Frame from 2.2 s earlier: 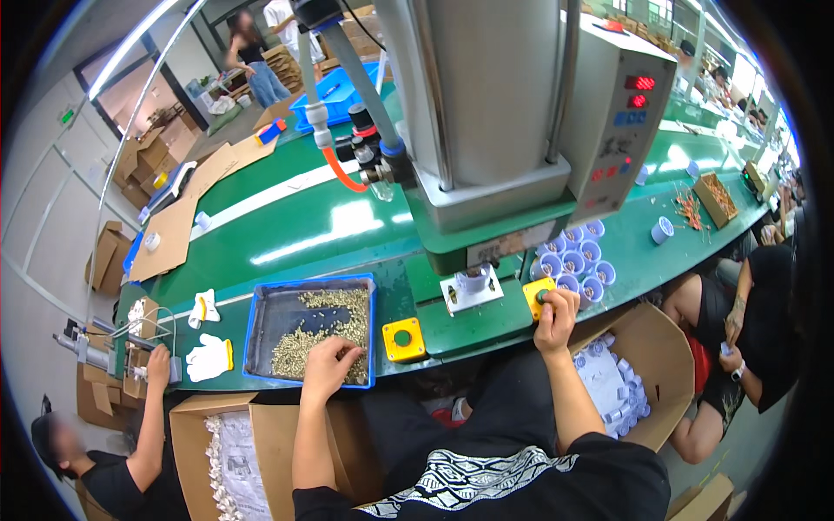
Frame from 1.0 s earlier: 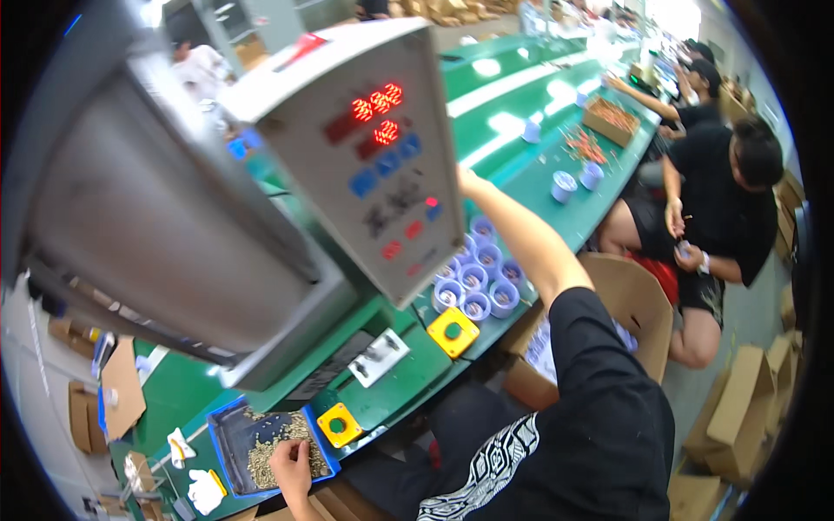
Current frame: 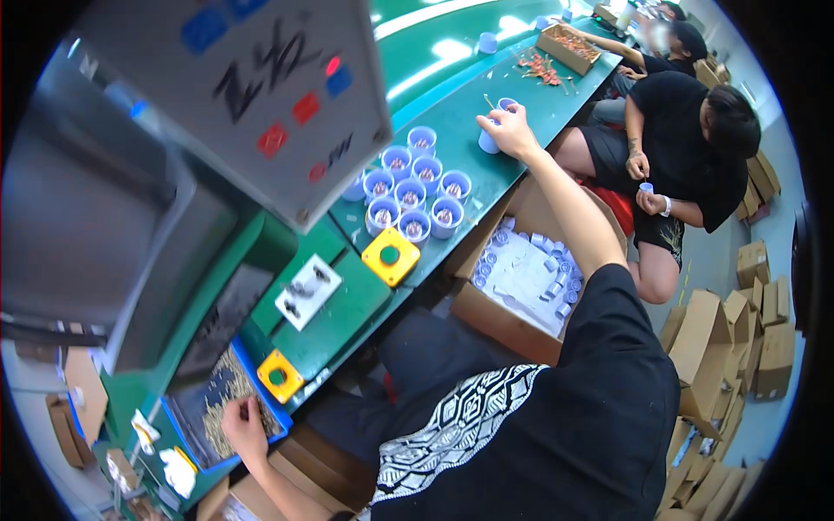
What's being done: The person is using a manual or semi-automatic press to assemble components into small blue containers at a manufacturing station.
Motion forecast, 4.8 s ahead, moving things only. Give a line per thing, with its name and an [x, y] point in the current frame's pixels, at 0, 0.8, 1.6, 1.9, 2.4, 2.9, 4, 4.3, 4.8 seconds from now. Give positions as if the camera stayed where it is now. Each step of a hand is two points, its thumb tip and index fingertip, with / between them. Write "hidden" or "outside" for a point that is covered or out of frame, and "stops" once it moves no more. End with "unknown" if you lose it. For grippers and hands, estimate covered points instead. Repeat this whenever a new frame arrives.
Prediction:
small blue plastic cup: [507, 109] [479, 184] [483, 189] [281, 300] [281, 285] stops
small blue plastic cup: [490, 139] [450, 188] [450, 188] [450, 188] [450, 188] [495, 173] [461, 172] stops
left hand: [250, 400]/[248, 403] [249, 398]/[247, 401] [247, 398]/[244, 400] [248, 397]/[245, 399] [249, 396]/[246, 400] [248, 398]/[246, 400] [295, 377]/[289, 377] [291, 359]/[285, 359] [272, 353]/[268, 352]
right hand: [480, 123]/[487, 121] [487, 195]/[491, 171] [492, 207]/[478, 171] [297, 310]/[281, 257] [290, 300]/[284, 249] [498, 165]/[515, 143] [392, 241]/[391, 234] [403, 231]/[403, 227] [382, 239]/[383, 231]

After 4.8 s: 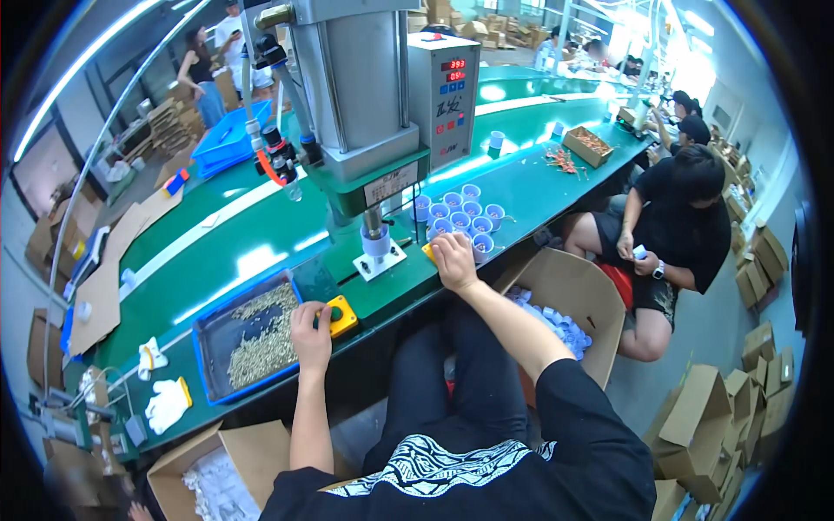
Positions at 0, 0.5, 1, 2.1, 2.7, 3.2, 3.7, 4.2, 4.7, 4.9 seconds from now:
small blue plastic cup: [375, 242] [375, 242] [375, 242] [375, 242] [375, 242] [375, 242] [375, 242] [412, 212] hidden hidden
left hand: [324, 311]/[321, 311] [302, 304]/[298, 300] [359, 232]/[352, 231] [341, 320]/[335, 317] [258, 363]/[249, 359] [272, 350]/[268, 344] [259, 349]/[259, 339] [258, 352]/[260, 348] [249, 355]/[247, 351] [251, 351]/[249, 346]
right hand: [431, 247]/[432, 244] [407, 242]/[407, 238] [425, 256]/[417, 257] [443, 261]/[446, 248] [446, 261]/[449, 243] [441, 275]/[445, 257] [426, 276]/[434, 258] [401, 224]/[422, 191] [430, 174]/[435, 162] [529, 171]/[538, 156]

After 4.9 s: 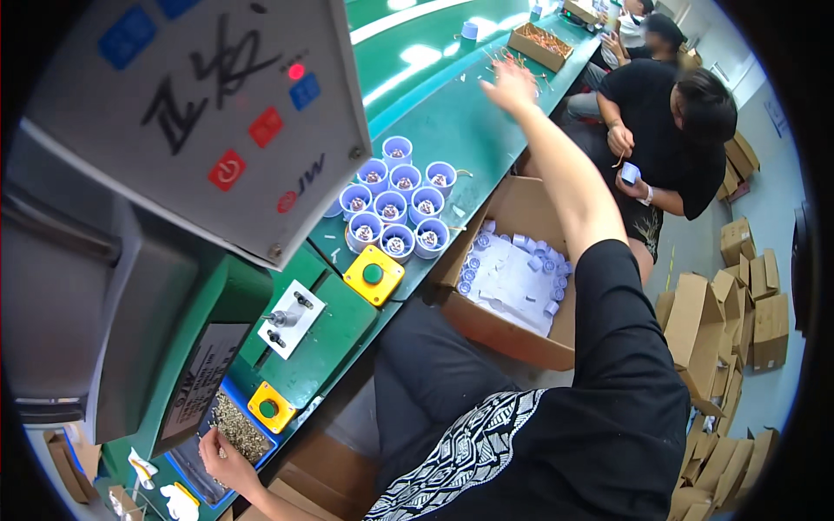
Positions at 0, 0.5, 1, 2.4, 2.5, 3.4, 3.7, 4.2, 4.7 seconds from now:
small blue plastic cup: [504, 110] [454, 144] [262, 326] stops
left hand: [215, 438]/[211, 433] [215, 434]/[210, 428] [223, 429]/[216, 425] [254, 405]/[252, 403] [240, 410]/[239, 407] [227, 394]/[223, 390] [237, 312]/[230, 302] [220, 365]/[216, 360] [316, 342]/[304, 328]
right hand: [474, 91]/[483, 69] [448, 165]/[463, 132] [267, 333]/[259, 292] [354, 302]/[349, 281] [346, 311]/[339, 294] [352, 308]/[346, 292] stops

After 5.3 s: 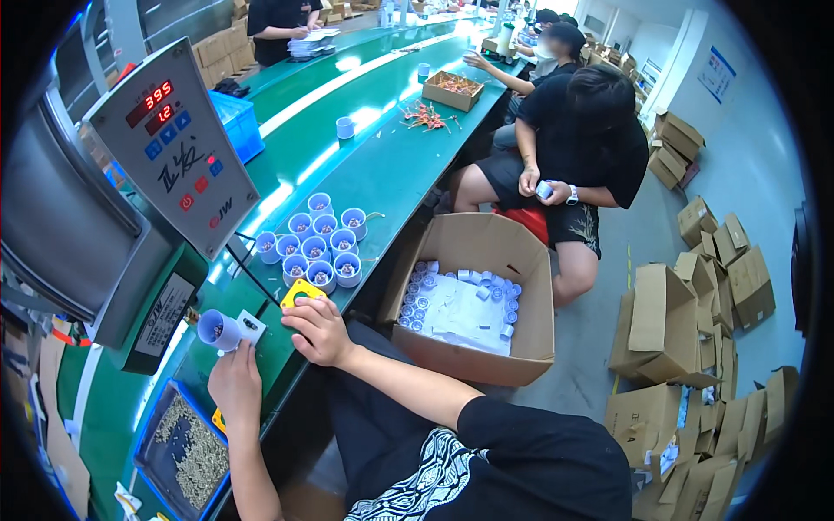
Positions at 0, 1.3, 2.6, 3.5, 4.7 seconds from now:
small blue plastic cup: [218, 330] [218, 330] [218, 330] [218, 330] [258, 240]
left hand: [249, 350]/[245, 344] [219, 315]/[207, 312] [228, 412]/[224, 411] [209, 445]/[206, 441] [253, 482]/[247, 481]
right hand: [292, 336]/[285, 319] [297, 328]/[290, 313] [288, 308]/[286, 289] [253, 311]/[249, 292] [262, 252]/[262, 217]

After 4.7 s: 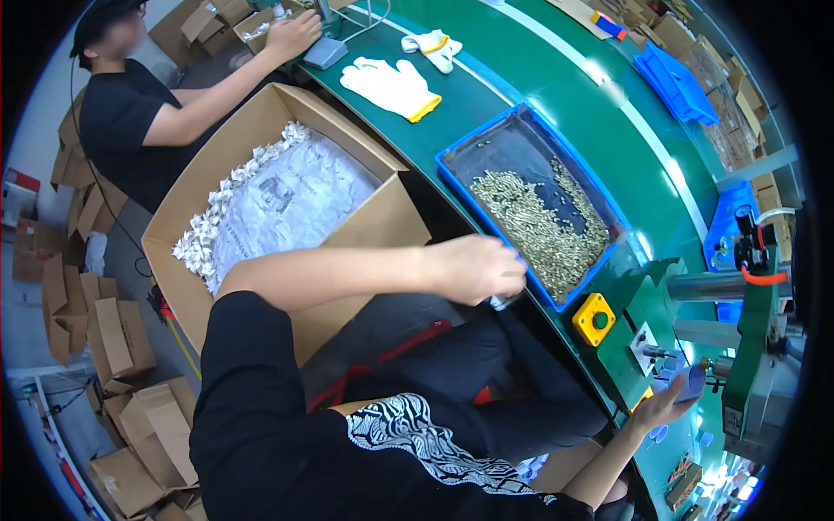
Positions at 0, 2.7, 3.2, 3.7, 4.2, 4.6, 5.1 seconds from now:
small blue plastic cup: [691, 382] [664, 202] stops
left hand: [503, 291]/[505, 285] [570, 260]/[566, 249] [554, 252]/[549, 242] [534, 237]/[527, 230] [538, 248]/[528, 239] [536, 249]/[528, 240] [532, 235]/[527, 225]
right hand: [680, 376]/[695, 373] [636, 419]/[648, 422] [633, 420]/[645, 435] [631, 424]/[645, 440] unknown

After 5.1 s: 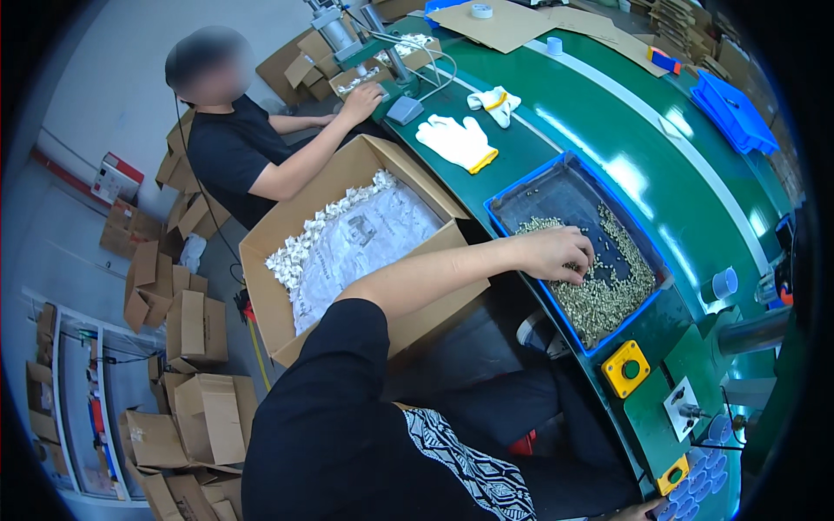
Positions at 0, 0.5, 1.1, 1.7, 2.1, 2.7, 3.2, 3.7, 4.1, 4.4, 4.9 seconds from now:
small blue plastic cup: hidden [665, 507] [660, 520] [711, 417] [715, 412] [709, 417] stops
left hand: [580, 284]/[577, 274] [573, 276]/[571, 268] [585, 275]/[586, 268] [568, 256]/[566, 250] [564, 255]/[563, 248] [584, 348]/[590, 344] [603, 347]/[605, 343] [591, 330]/[594, 326] [603, 368]/[612, 365] [603, 288]/[604, 285] [583, 266]/[587, 260]
right hand: [663, 496]/[672, 519] [669, 493]/[677, 507] [667, 506]/[672, 519] [688, 396]/[724, 409] [692, 392]/[728, 406] [664, 468]/[677, 472] [658, 457]/[670, 455] [654, 448]/[670, 449] [656, 468]/[672, 465] [654, 478]/[672, 479] [650, 457]/[669, 464]

